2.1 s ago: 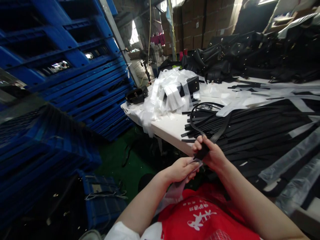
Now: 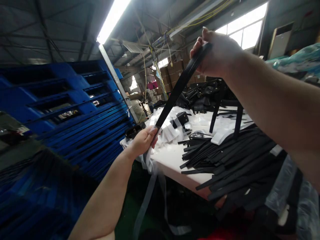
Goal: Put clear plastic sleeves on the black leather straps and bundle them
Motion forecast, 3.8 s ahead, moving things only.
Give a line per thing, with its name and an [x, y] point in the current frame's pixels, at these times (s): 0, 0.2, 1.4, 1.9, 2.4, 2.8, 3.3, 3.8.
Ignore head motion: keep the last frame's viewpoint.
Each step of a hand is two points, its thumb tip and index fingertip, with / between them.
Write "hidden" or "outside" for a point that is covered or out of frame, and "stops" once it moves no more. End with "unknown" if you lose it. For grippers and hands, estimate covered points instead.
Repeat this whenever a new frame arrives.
black leather strap: [179, 88] [182, 117] [182, 180] [174, 202] [175, 189] [164, 196] [161, 197] [161, 206]
black leather strap: [177, 88] [180, 117] [180, 180] [172, 203] [173, 189] [162, 196] [160, 198] [156, 207]
clear plastic sleeve: [147, 197] [157, 198] [176, 228] [173, 227] [176, 206] [168, 205] [163, 208] [162, 212]
clear plastic sleeve: [165, 200] [164, 195] [174, 229] [172, 228] [174, 206] [166, 205] [161, 208] [157, 214]
left hand: [158, 128]/[158, 138] [166, 145]/[170, 153] [181, 176]/[187, 187] [172, 174]/[181, 185] [173, 175]/[184, 181] [166, 159]/[177, 168] [162, 137]/[175, 148] [159, 131]/[173, 142]
right hand: [217, 45]/[212, 55] [190, 65]/[196, 77] [175, 156]/[170, 164] [167, 162]/[173, 174] [169, 144]/[172, 154] [157, 105]/[161, 116] [154, 90]/[158, 102] [147, 91]/[154, 79]

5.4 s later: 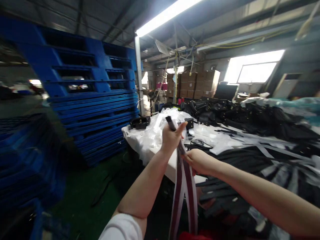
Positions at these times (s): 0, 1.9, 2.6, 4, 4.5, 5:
black leather strap: [178, 190] [224, 172] [163, 154] [186, 156] [276, 107] [302, 176]
black leather strap: [190, 190] outside [267, 183] hidden hidden hidden
clear plastic sleeve: [177, 197] [224, 172] [163, 154] [186, 156] [276, 107] [302, 176]
clear plastic sleeve: [191, 197] outside [267, 183] hidden hidden hidden
left hand: [184, 123]/[178, 134] [252, 156]/[248, 164] unknown
right hand: [178, 157]/[187, 170] [318, 126]/[319, 128] [230, 223]/[224, 220] unknown

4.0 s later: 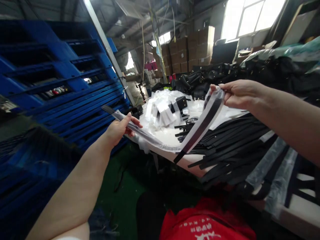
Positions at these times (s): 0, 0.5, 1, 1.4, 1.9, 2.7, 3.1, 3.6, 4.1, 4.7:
black leather strap: [167, 147] [281, 56] [310, 137] [307, 146] [314, 154] [275, 164] stops
clear plastic sleeve: [167, 147] [281, 56] [310, 137] [307, 146] [314, 154] [275, 164] stops
clear plastic sleeve: hidden hidden hidden hidden [219, 117] [215, 118] [212, 119] [203, 129] [183, 165] [190, 153]
left hand: [134, 113]/[139, 123] [185, 79]/[190, 90] [243, 150]/[240, 147] [215, 143]/[227, 150] [210, 181]/[211, 179] [214, 126]/[209, 128] [205, 122]/[206, 126] [198, 143]/[197, 148] [169, 170]/[166, 180] [197, 146]/[200, 151]

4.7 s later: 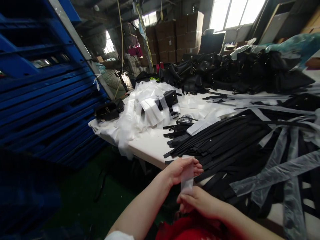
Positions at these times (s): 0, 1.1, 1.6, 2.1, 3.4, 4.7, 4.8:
clear plastic sleeve: [187, 180] [180, 147] [176, 150] [185, 174] [161, 229] outside outside
clear plastic sleeve: [202, 125] [199, 128] [193, 129] [199, 168] [178, 213] [192, 213] [195, 222]
left hand: [194, 159]/[196, 165] [195, 125]/[192, 128] [186, 124]/[185, 127] [181, 201]/[179, 206] [180, 185]/[180, 184] [182, 204]/[177, 204] [181, 204]/[179, 202]
right hand: [179, 194]/[178, 203] [195, 191]/[191, 190] [195, 181]/[192, 184] [201, 145]/[196, 145] [178, 230]/[181, 238] [191, 196]/[190, 198] [191, 205]/[189, 205]

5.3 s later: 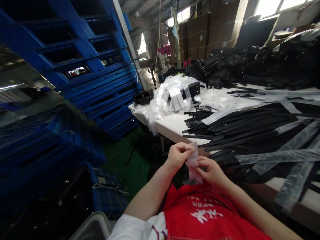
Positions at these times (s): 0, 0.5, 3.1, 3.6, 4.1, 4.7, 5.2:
clear plastic sleeve: [191, 163] [186, 159] hidden hidden [170, 141] [162, 142] hidden
clear plastic sleeve: [195, 170] [189, 163] hidden hidden [174, 145] [163, 147] hidden
black leather strap: hidden hidden hidden [191, 108] [181, 115] [174, 127] [176, 138]
left hand: [197, 150]/[193, 152] [190, 147]/[184, 150] unknown
right hand: [193, 166]/[193, 172] [188, 162]/[187, 165] unknown

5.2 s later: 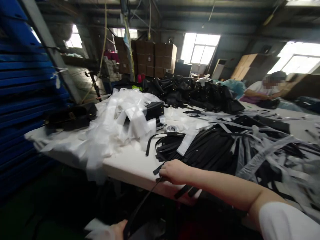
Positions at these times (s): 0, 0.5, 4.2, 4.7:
black leather strap: [150, 191] [194, 144] hidden hidden
bundle of sleeved black straps: hidden hidden [304, 87] outside
right hand: [167, 178]/[165, 178] [222, 109]/[220, 109] outside outside

